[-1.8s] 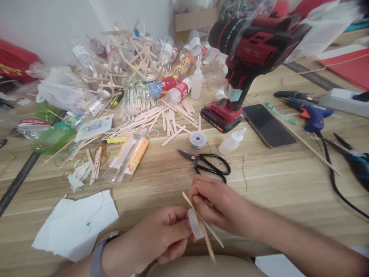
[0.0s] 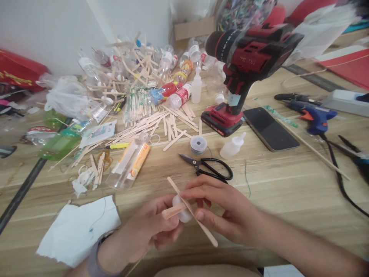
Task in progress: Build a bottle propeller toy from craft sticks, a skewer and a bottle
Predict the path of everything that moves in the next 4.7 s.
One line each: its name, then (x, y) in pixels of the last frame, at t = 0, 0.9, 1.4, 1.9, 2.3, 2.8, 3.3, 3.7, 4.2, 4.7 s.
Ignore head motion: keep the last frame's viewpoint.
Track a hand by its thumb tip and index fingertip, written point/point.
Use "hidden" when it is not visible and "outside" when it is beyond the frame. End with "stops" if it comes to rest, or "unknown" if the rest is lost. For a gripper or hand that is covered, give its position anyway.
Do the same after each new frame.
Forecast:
craft-stick propeller on skewer with white cap: (182, 209) (186, 213) (185, 211) (185, 213) (179, 206) (177, 206) (177, 207) (177, 211) (175, 219) (167, 173)
left hand: (184, 216)/(183, 219) (189, 217)/(192, 222) (190, 207)/(184, 212) (184, 207)/(187, 216) (175, 204)/(178, 211) (175, 202)/(177, 209) (176, 203)/(177, 212) (176, 206)/(177, 216) (172, 215)/(172, 223) (166, 171)/(163, 182)
right hand: (195, 215)/(179, 202) (192, 231)/(205, 213) (192, 225)/(206, 215) (190, 232)/(201, 215) (216, 202)/(207, 207) (224, 167)/(217, 193) (210, 185)/(201, 195) (217, 175)/(211, 195) (226, 164)/(216, 190) (193, 191)/(194, 199)

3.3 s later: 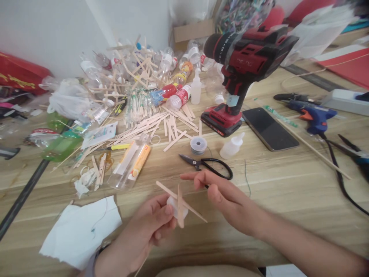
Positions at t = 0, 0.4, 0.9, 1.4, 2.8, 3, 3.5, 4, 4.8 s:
craft-stick propeller on skewer with white cap: (178, 207) (177, 211) (176, 218) (167, 173) (172, 143) (171, 143) (172, 143) (171, 148) (177, 179)
black scissors: (206, 165) (206, 165) (206, 165) (206, 165) (208, 195) stops
left hand: (176, 203)/(177, 212) (176, 206)/(178, 215) (172, 214)/(173, 222) (166, 171)/(163, 182) (172, 141)/(171, 149) (172, 142)/(171, 149) (172, 143)/(171, 149) (170, 145)/(169, 156) (179, 180)/(179, 189)
right hand: (209, 184)/(200, 195) (216, 174)/(211, 194) (225, 164)/(216, 189) (193, 191)/(194, 199) (209, 167)/(211, 170) (212, 164)/(215, 169) (212, 162)/(215, 166) (207, 161)/(210, 164) (183, 181)/(169, 170)

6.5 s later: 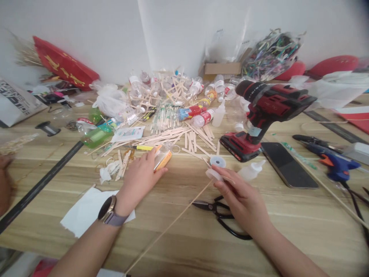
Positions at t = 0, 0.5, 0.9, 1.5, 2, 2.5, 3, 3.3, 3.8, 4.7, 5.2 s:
craft-stick propeller on skewer with white cap: (214, 175) (208, 177) (194, 169) (180, 155) (181, 155) (186, 158) hidden hidden hidden hidden hidden
clear bottle with orange label: (159, 159) (158, 159) (154, 158) (157, 160) (160, 160) (166, 168) (168, 173) (167, 173) (169, 174) (168, 176) (174, 186)
thin green string: (260, 201) (260, 201) (260, 201) hidden hidden hidden hidden (260, 198) (265, 222) outside (194, 169)
left hand: (163, 167)/(156, 148) (163, 163)/(155, 146) (145, 155)/(164, 155) (148, 153)/(167, 155) (154, 154)/(169, 156) (159, 160)/(175, 164) (162, 164)/(177, 168) (161, 164)/(177, 168) (161, 165)/(177, 169) (160, 168)/(177, 170) (169, 180)/(185, 173)
right hand: (216, 181)/(209, 168) (212, 181)/(204, 169) (193, 167)/(189, 167) (185, 152)/(180, 152) (187, 153)/(185, 149) (233, 179)/(234, 187) (236, 185)/(230, 185) (254, 180)/(255, 182) (266, 198)/(264, 208) (357, 169)/(359, 179) (212, 174)/(205, 166)

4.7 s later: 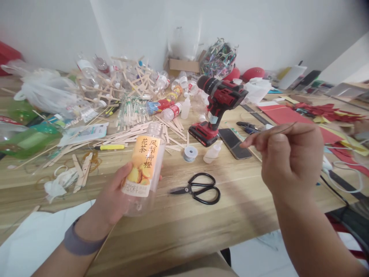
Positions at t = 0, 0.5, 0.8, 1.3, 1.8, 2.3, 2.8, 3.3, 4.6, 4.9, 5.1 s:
clear bottle with orange label: (144, 169) (150, 177) (149, 181) (150, 185) (156, 186) (156, 185) (158, 188) (160, 190) (157, 194) (157, 194) (155, 192)
thin green string: (280, 132) (175, 153) (176, 165) (177, 163) (174, 169) (172, 171) (173, 173) (175, 177) (172, 174) (172, 173) (168, 170)
left hand: (134, 163)/(152, 161) (145, 172)/(161, 163) (136, 168)/(164, 170) (138, 168)/(162, 168) (153, 176)/(165, 169) (153, 175)/(165, 169) (158, 180)/(166, 167) (160, 179)/(173, 173) (154, 176)/(172, 178) (153, 175)/(172, 181) (147, 173)/(167, 183)
right hand: (269, 132)/(271, 139) (185, 157)/(179, 151) (180, 165)/(177, 168) (182, 168)/(182, 172) (179, 172)/(180, 180) (177, 174)/(179, 183) (171, 179)/(172, 175) (168, 189)/(182, 180) (173, 177)/(178, 175) (175, 174)/(178, 174) (172, 176)/(174, 175)

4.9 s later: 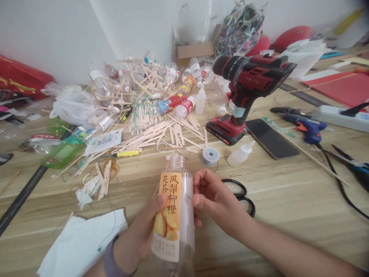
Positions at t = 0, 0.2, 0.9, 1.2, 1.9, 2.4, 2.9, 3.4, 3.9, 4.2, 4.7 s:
clear bottle with orange label: (174, 216) (170, 214) (170, 214) (173, 216) (169, 213) (173, 216) (178, 222) (180, 222) (175, 218) (173, 218) (171, 218)
small thread spool: (210, 156) (210, 156) (210, 156) (210, 156) (210, 156) (210, 156) (210, 156) (210, 156) (207, 157) (202, 158) (196, 155)
thin green string: (189, 197) (183, 192) (187, 195) (187, 196) (185, 192) (186, 195) (190, 202) (193, 204) (186, 200) (184, 199) (183, 199)
left hand: (167, 194)/(191, 196) (160, 189)/(185, 200) (161, 188)/(188, 200) (164, 192)/(189, 202) (159, 188)/(191, 204) (165, 194)/(187, 200) (169, 198)/(195, 207) (172, 203)/(188, 198) (165, 196)/(193, 200) (164, 195)/(192, 200) (162, 194)/(190, 197)
right hand: (193, 195)/(197, 188) (189, 197)/(192, 190) (189, 192)/(195, 184) (187, 195)/(196, 184) (191, 188)/(197, 182) (187, 199)/(192, 169) (191, 204)/(192, 169) (200, 210)/(191, 168) (214, 163)/(200, 155) (210, 157)/(211, 144) (205, 160)/(208, 144)

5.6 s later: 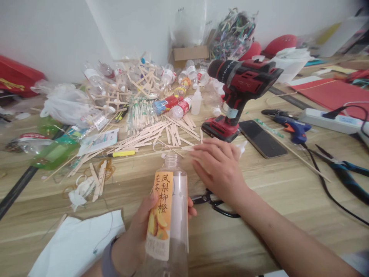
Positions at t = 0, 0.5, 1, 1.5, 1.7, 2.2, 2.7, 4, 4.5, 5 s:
clear bottle with orange label: (167, 215) (167, 213) (168, 214) (168, 218) (164, 221) (170, 239) (169, 242) (165, 242) (167, 242) (172, 263)
small thread spool: (205, 152) (215, 150) (208, 144) stops
thin green string: (180, 195) (180, 193) (181, 193) (181, 192) (183, 204) (193, 228) (195, 227) (188, 222) (194, 218) hidden
left hand: (159, 191)/(187, 197) (160, 191)/(185, 197) (159, 189)/(185, 201) (160, 192)/(188, 204) (162, 192)/(189, 207) (169, 205)/(196, 234) (167, 205)/(198, 239) (162, 203)/(197, 238) (168, 208)/(192, 222) (180, 247)/(188, 222)
right hand: (195, 159)/(190, 155) (183, 194)/(181, 158) (184, 204)/(183, 158) (191, 190)/(190, 155) (202, 163)/(195, 163) (204, 201)/(193, 209) (208, 207)/(204, 218) (204, 205)/(206, 207) (213, 179)/(204, 184) (206, 155)/(211, 159)

